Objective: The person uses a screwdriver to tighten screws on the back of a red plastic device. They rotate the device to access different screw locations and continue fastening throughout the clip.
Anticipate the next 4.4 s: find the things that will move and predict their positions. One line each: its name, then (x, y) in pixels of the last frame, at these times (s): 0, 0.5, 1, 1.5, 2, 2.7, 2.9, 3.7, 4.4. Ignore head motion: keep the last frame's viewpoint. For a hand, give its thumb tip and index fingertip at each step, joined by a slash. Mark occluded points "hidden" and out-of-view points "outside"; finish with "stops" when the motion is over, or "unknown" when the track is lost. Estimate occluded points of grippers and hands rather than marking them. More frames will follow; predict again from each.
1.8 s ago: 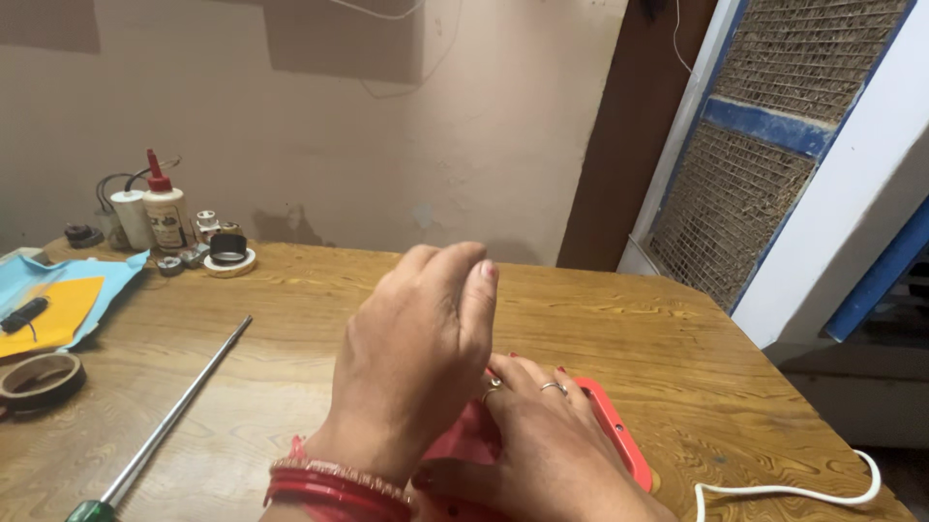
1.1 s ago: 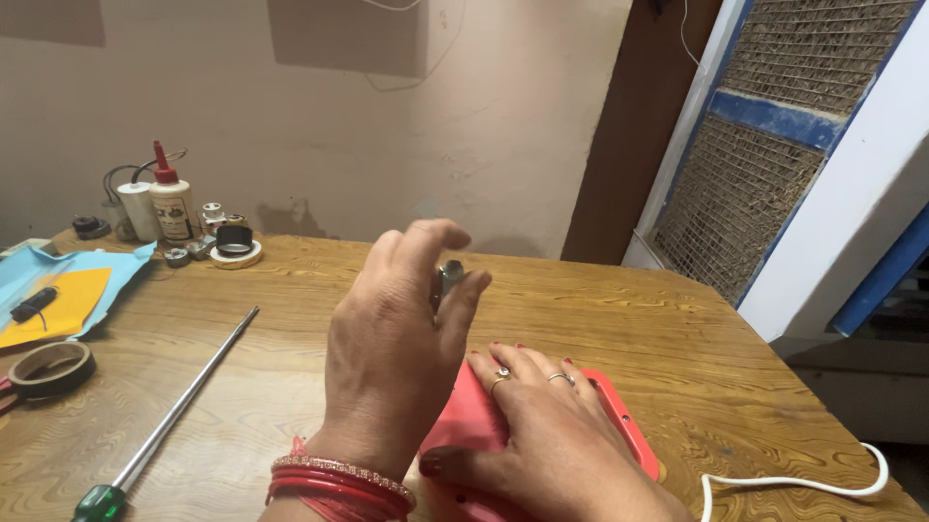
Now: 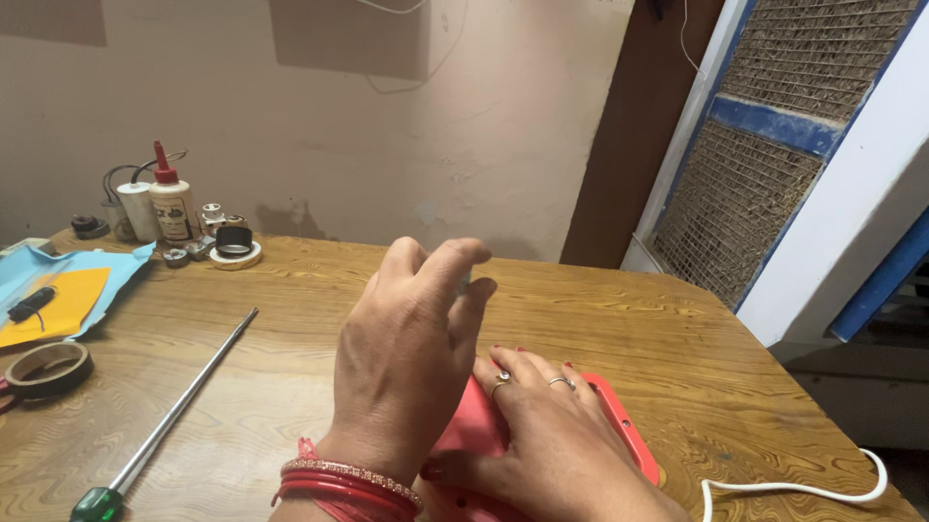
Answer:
left hand: (490, 281)/(476, 251) (457, 273)/(462, 231) (493, 282)/(463, 244) (475, 273)/(478, 238) (491, 282)/(460, 236) (473, 284)/(471, 246) (484, 281)/(463, 258) (456, 268)/(462, 229) (497, 290)/(479, 251)
right hand: (434, 477)/(474, 363) (437, 466)/(483, 359) (431, 471)/(475, 362) (439, 466)/(472, 376) (436, 470)/(469, 361) (448, 461)/(478, 360) (449, 467)/(483, 358) (450, 464)/(483, 359) (439, 468)/(467, 349)

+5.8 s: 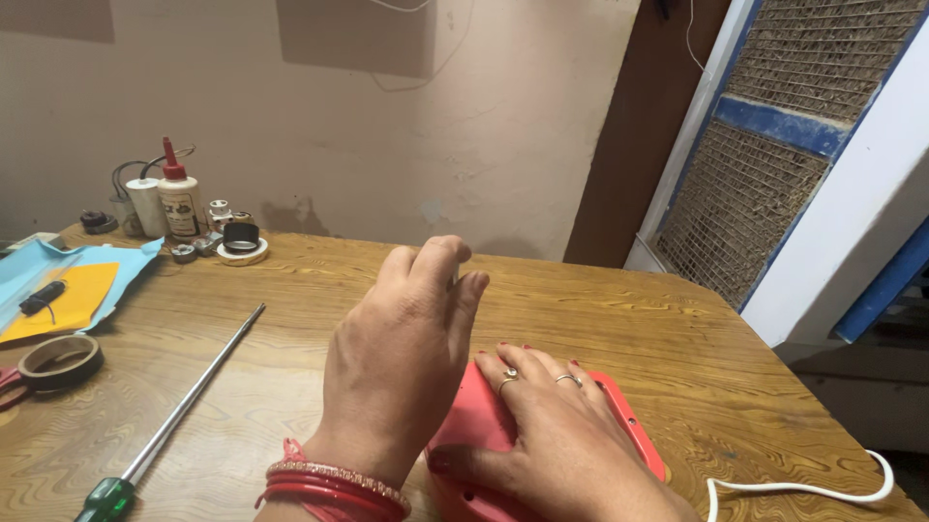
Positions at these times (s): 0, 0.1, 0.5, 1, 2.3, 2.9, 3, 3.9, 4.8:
small clear-handled screwdriver with metal cap: (456, 280) (455, 280) (454, 283) (473, 290) (446, 284) (463, 282) (464, 282) (461, 288) (471, 289)
left hand: (475, 284)/(456, 253) (473, 280)/(446, 243) (472, 293)/(458, 268) (501, 294)/(484, 256) (452, 283)/(449, 230) (488, 279)/(464, 240) (492, 282)/(467, 254) (494, 281)/(456, 248) (502, 286)/(465, 278)

